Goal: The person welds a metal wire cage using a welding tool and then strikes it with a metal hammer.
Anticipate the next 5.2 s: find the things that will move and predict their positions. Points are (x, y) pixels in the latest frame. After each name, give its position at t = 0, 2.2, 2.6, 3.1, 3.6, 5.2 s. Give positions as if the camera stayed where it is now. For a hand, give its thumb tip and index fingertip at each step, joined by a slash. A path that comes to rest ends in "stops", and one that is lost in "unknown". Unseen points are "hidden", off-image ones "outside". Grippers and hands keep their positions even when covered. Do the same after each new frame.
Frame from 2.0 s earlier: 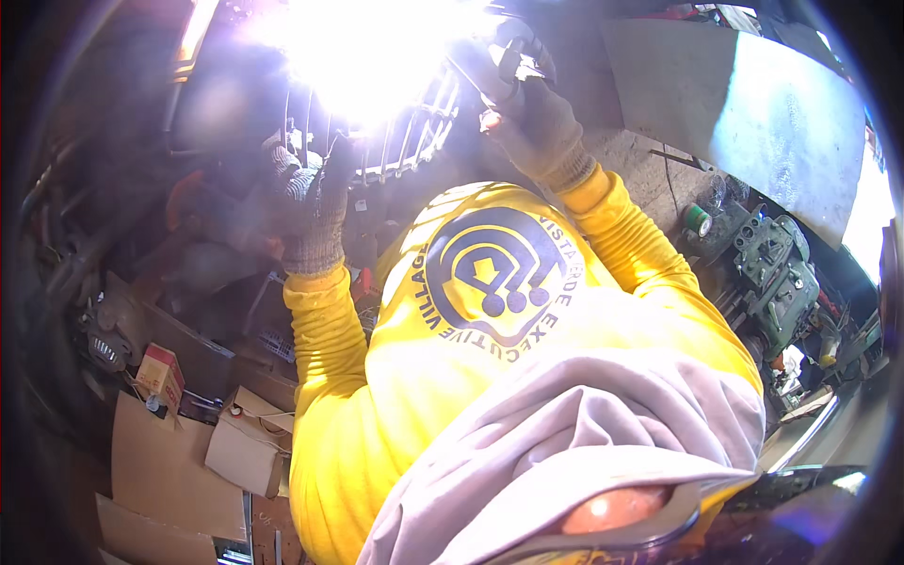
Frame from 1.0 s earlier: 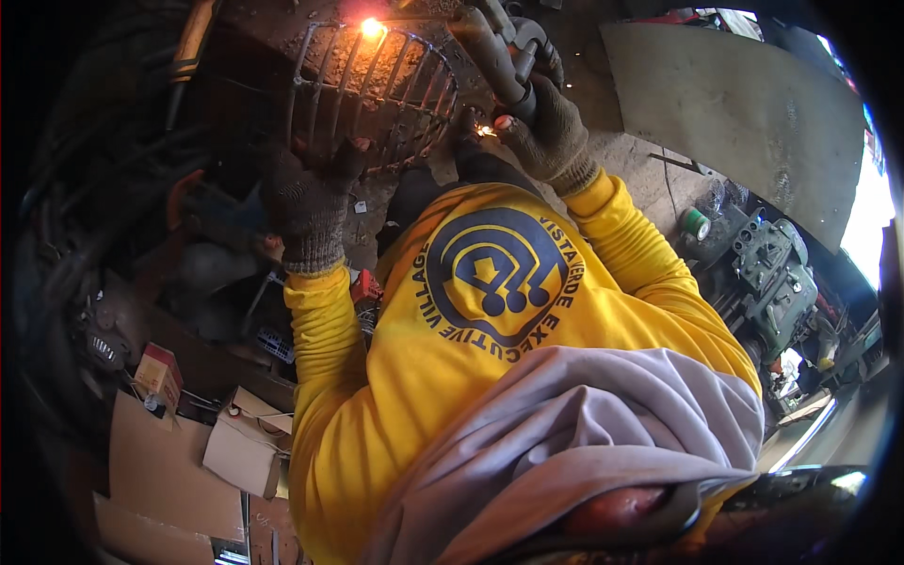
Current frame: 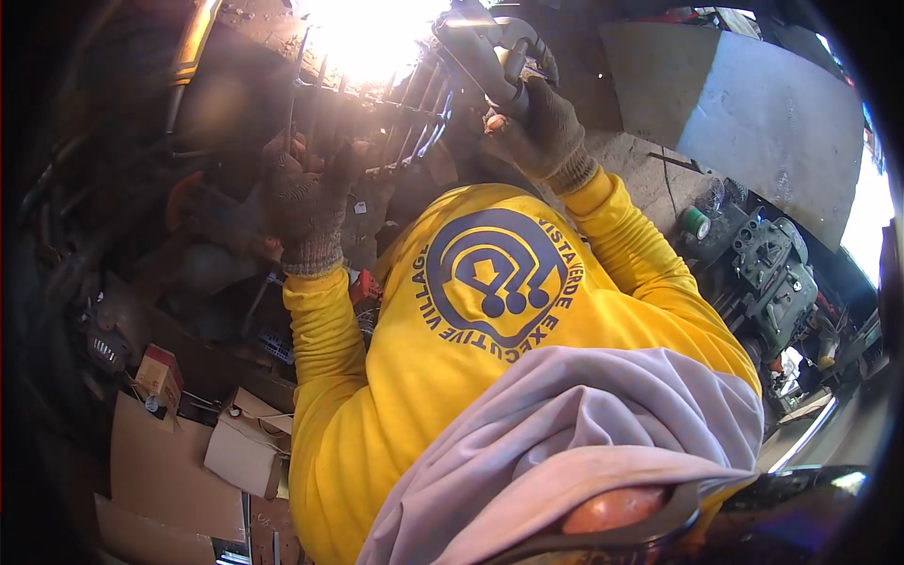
welding electrode holder: (483, 59) (502, 52) (486, 61) (481, 60) (462, 50) (451, 42)
left hand: (361, 141)/(303, 138) (358, 137)/(309, 107) (367, 142)/(314, 121) (363, 138)/(312, 108) (329, 132)/(305, 99) (266, 154)/(282, 133)
right hand: (484, 124)/(506, 86) (491, 116)/(521, 68) (484, 126)/(511, 73) (482, 123)/(508, 71) (468, 113)/(494, 60) (467, 109)/(477, 60)

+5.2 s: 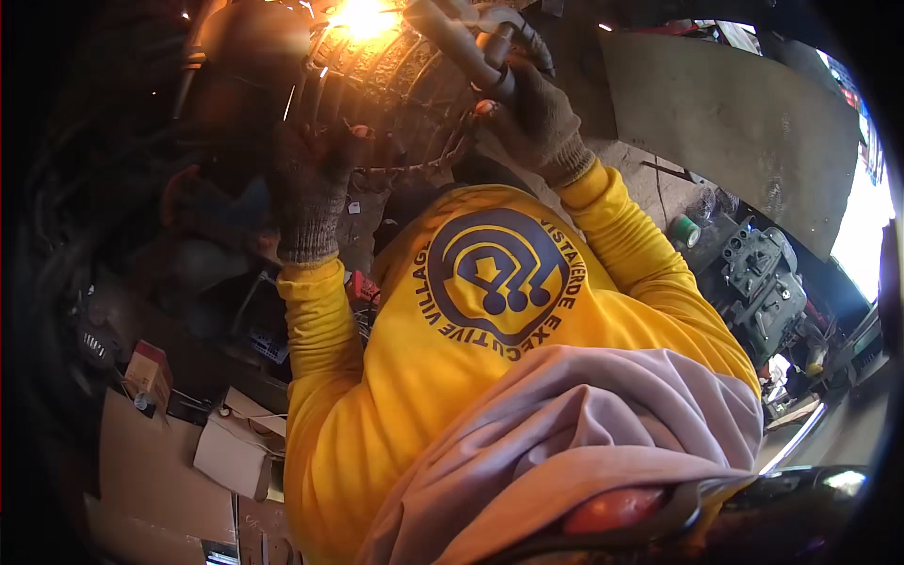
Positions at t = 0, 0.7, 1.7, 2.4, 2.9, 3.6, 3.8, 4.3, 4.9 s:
welding electrode holder: (463, 47) (469, 54) (469, 57) (471, 52) (463, 50) (480, 49) (485, 49) (469, 53) (460, 50)
left hand: (272, 150)/(290, 129) (368, 137)/(314, 105) (334, 134)/(306, 129) (274, 139)/(302, 106) (344, 139)/(310, 115) (358, 136)/(311, 123) (342, 140)/(320, 119) (342, 139)/(321, 110) (371, 142)/(308, 130)
right hand: (475, 114)/(488, 66) (478, 118)/(502, 67) (473, 112)/(461, 63) (478, 111)/(492, 54) (470, 114)/(487, 71) (475, 114)/(490, 65) stops

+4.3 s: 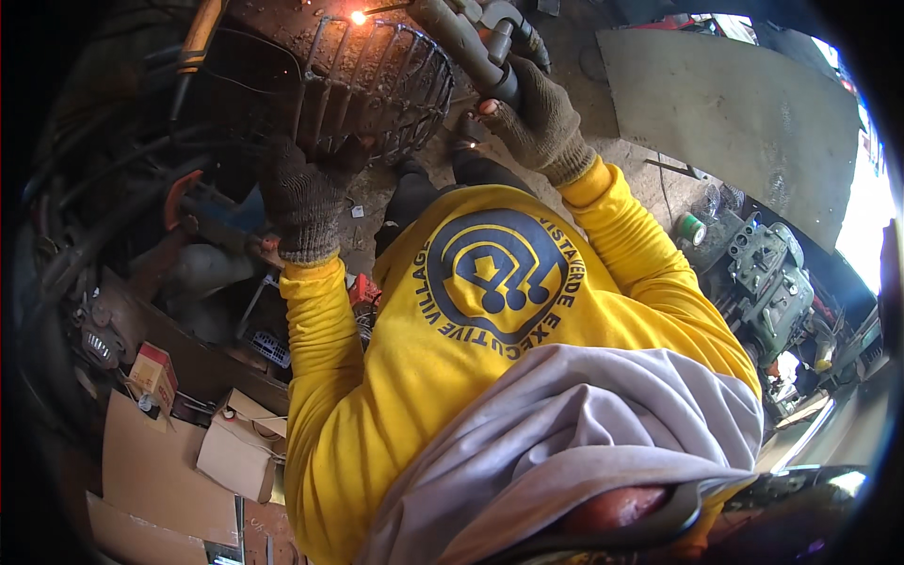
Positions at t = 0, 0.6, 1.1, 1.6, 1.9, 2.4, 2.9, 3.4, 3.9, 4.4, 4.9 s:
metal wire cage: (373, 89) (372, 90) (370, 89) (368, 89) (369, 87) (368, 89) (370, 89) (369, 88) (366, 91) (354, 109) (338, 100)
welding electrode holder: (468, 48) (458, 45) (461, 46) (464, 47) (459, 46) (448, 48) (464, 45) (494, 43) (517, 41) (594, 45) (620, 55)
left hand: (342, 135)/(321, 108) (372, 138)/(308, 128) (328, 139)/(302, 129) (328, 136)/(331, 121) (333, 132)/(328, 117) (334, 135)/(304, 124) (346, 132)/(305, 110) (339, 134)/(310, 92) (337, 134)/(309, 105) (330, 187)/(287, 151) (309, 185)/(244, 154)
right hand: (476, 112)/(498, 58) (471, 109)/(491, 59) (479, 104)/(475, 86) (474, 111)/(487, 57) (468, 111)/(492, 60) (464, 113)/(482, 62) (468, 110)/(486, 55) (493, 102)/(506, 78) (508, 107)/(521, 73) (572, 88)/(570, 69) (579, 88)/(591, 75)

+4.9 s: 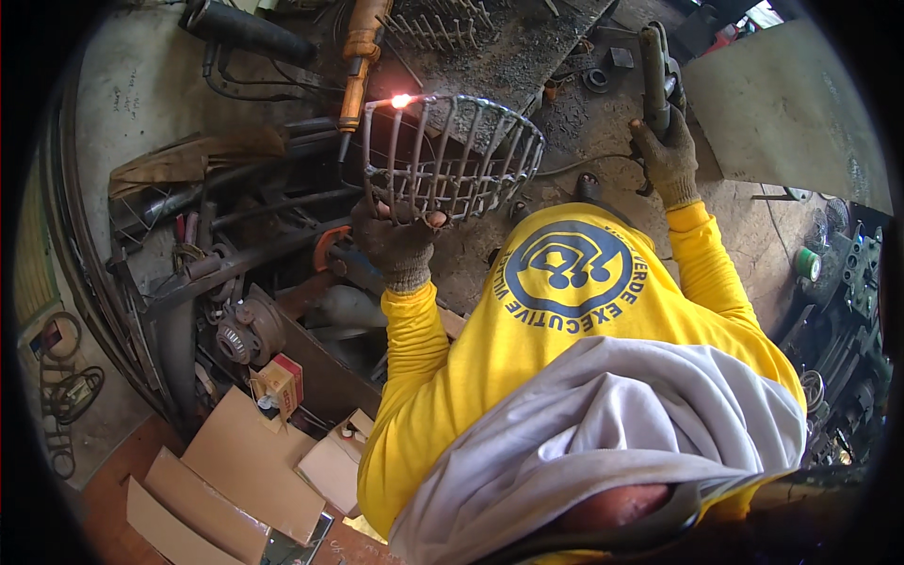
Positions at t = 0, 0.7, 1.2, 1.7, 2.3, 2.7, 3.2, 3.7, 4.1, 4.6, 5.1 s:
metal wire cage: (449, 157) (431, 159) (430, 162) (437, 162) (447, 164) (448, 184) (418, 186) (421, 179) (425, 177) (427, 172) (428, 166)
welding electrode holder: (655, 82) (735, 26) hidden hidden hidden hidden hidden hidden hidden hidden hidden
metal chipping hammer: hidden outside outside outside outside (536, 9) (493, 54) (463, 91) (456, 108) (446, 112) (425, 123)
left hand: (433, 216)/(385, 195) (346, 216)/(355, 175) (352, 247)/(348, 204) (416, 224)/(371, 227) (444, 209)/(397, 223) (429, 229)/(406, 235) (396, 210)/(389, 214) (401, 203)/(384, 207) (406, 203)/(396, 209) (408, 199)/(399, 205) (416, 196)/(399, 197)
right hand: (632, 121)/(644, 109) (709, 46)/(734, 41) unknown

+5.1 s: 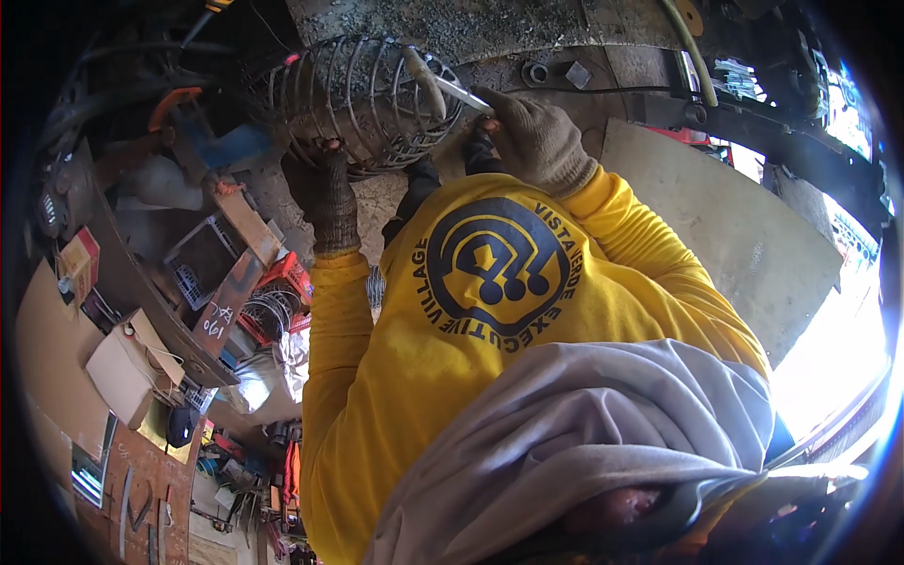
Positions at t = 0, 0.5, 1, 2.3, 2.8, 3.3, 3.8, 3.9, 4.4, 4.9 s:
metal wire cage: (364, 105) (368, 102) (365, 104) (379, 114) (383, 123) (386, 122) (389, 120) stops
metal chipping hammer: (442, 86) (452, 70) (458, 101) (499, 72) (507, 78) (531, 66) (521, 71) (535, 68) (551, 60) (513, 62)
left hand: (332, 141)/(306, 133) (333, 141)/(312, 136) (337, 143)/(305, 133) (352, 137)/(304, 140) (342, 147)/(302, 142) (348, 149)/(304, 143) (349, 152)/(310, 143) (349, 153)/(310, 145) (351, 153)/(318, 146) (357, 155)/(322, 153)
right hand: (481, 128)/(477, 89) (493, 123)/(489, 81) (494, 143)/(491, 94) (522, 119)/(520, 88) (525, 120)/(523, 81) (534, 121)/(538, 95) (532, 128)/(534, 104) (533, 130)/(537, 101) (538, 121)/(540, 92) (534, 116)/(530, 80)

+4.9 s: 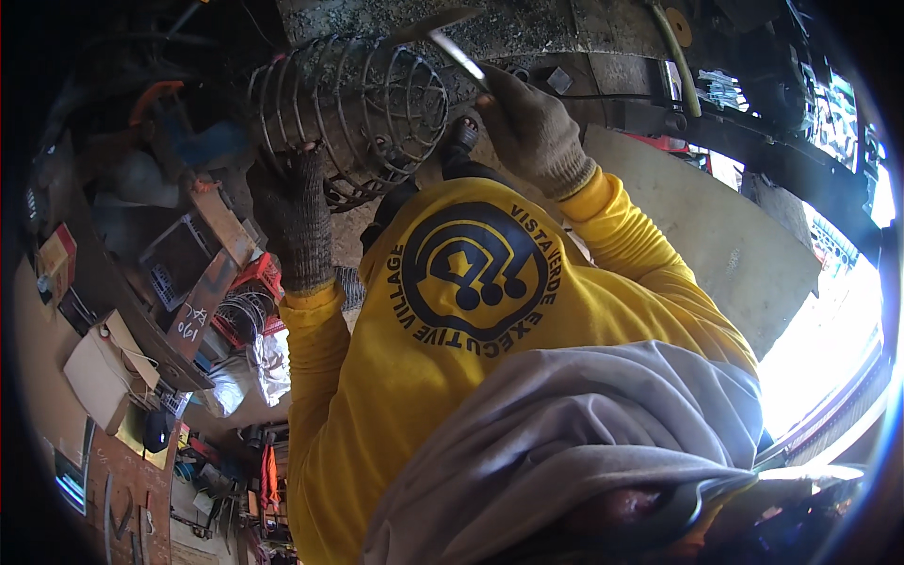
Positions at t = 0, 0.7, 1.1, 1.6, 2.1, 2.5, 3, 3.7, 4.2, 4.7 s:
metal chipping hammer: (446, 44) (455, 41) (451, 37) (441, 63) (457, 70) (476, 65) (463, 70) (466, 62) (450, 79) (452, 86)
left hand: (309, 151)/(278, 150) (310, 152)/(280, 157) (308, 155)/(287, 154) (314, 154)/(282, 158) (314, 161)/(284, 159) (307, 160)/(284, 156) (311, 163)/(286, 155) (311, 155)/(292, 149) (302, 160)/(290, 153) (290, 163)/(288, 156)
right hand: (481, 105)/(479, 70) (472, 108)/(476, 77) (479, 99)/(480, 72) (474, 117)/(475, 79) (480, 124)/(483, 77) (490, 121)/(493, 75) (481, 125)/(486, 76) (482, 117)/(486, 79) (477, 122)/(473, 81) (487, 126)/(485, 83)

